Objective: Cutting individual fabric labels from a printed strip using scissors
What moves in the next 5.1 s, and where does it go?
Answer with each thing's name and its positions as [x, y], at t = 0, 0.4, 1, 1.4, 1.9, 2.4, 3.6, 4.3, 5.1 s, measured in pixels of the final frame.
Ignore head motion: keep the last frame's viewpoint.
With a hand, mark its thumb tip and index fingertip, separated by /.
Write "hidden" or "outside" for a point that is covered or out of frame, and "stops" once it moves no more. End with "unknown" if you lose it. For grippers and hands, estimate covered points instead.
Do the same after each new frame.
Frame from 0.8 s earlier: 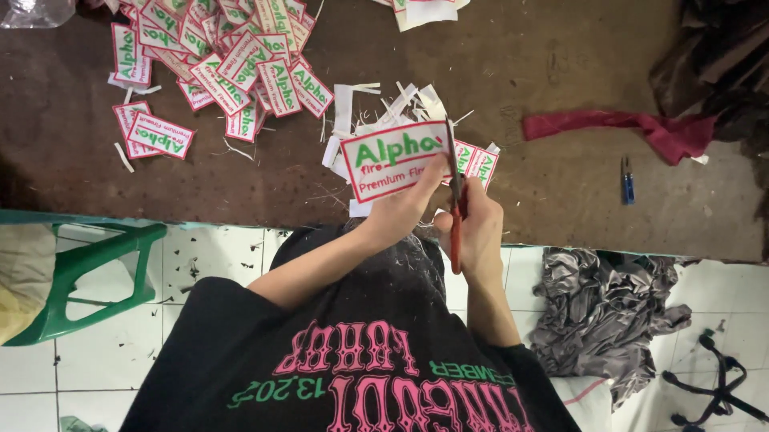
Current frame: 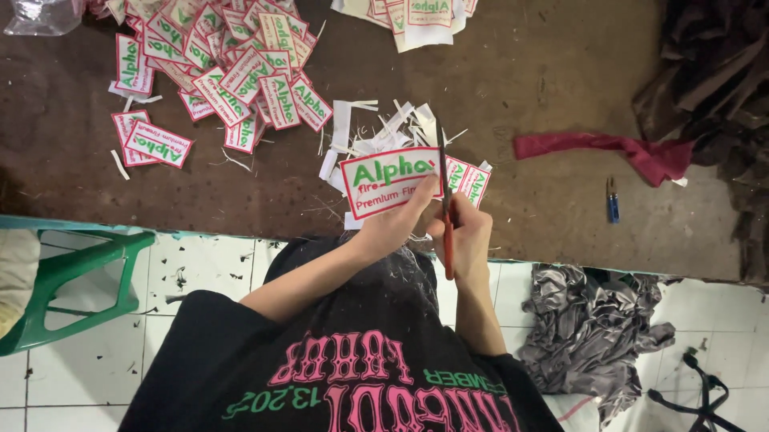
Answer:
red-handled scissors: [447, 204] [447, 208] [466, 197] [508, 195] [481, 213] [430, 215] [482, 213] [479, 211] [473, 211]
red-bordered Alpha fabric label: [392, 181] [395, 183] [405, 186] [435, 209] [420, 170] [402, 130] [410, 143] [402, 143] [407, 152]
left hand: [435, 184]/[436, 169] [441, 187]/[443, 162] [441, 192]/[445, 151] [405, 256]/[449, 196] [406, 184]/[414, 198] [406, 129]/[430, 137] [448, 174]/[447, 155] [440, 176]/[437, 155] [429, 168]/[427, 145]
right hand: [427, 236]/[437, 219] [431, 240]/[444, 211] [447, 207]/[438, 211] [462, 203]/[458, 205] [464, 241]/[454, 234] [421, 248]/[422, 221] [457, 258]/[500, 228] [456, 257]/[497, 237] [451, 254]/[488, 234]

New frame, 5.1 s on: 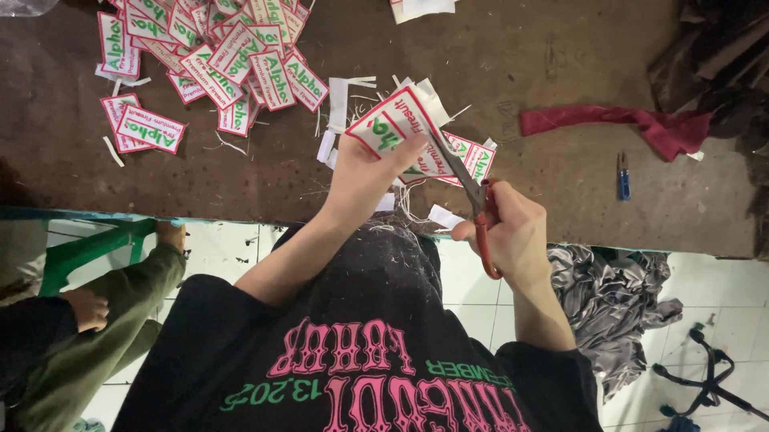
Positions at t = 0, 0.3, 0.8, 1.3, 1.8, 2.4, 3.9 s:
red-handled scissors: [475, 194] [469, 192] [466, 190] [460, 184] [454, 175] [453, 178] [450, 201]
red-bordered Alpha fabric label: [402, 134] [406, 142] [412, 148] [409, 148] [412, 156] [415, 164] hidden
left hand: [426, 151]/[424, 126] [427, 155]/[427, 135] [434, 161]/[435, 143] [410, 127]/[410, 120] [420, 134]/[414, 134] [423, 139]/[420, 138] [426, 161]/[424, 165]
right hand: [451, 240]/[491, 218] [446, 242]/[483, 215] [444, 239]/[477, 210] [436, 232]/[478, 209] [423, 214]/[465, 199] [430, 218]/[461, 201] [449, 200]/[439, 232]

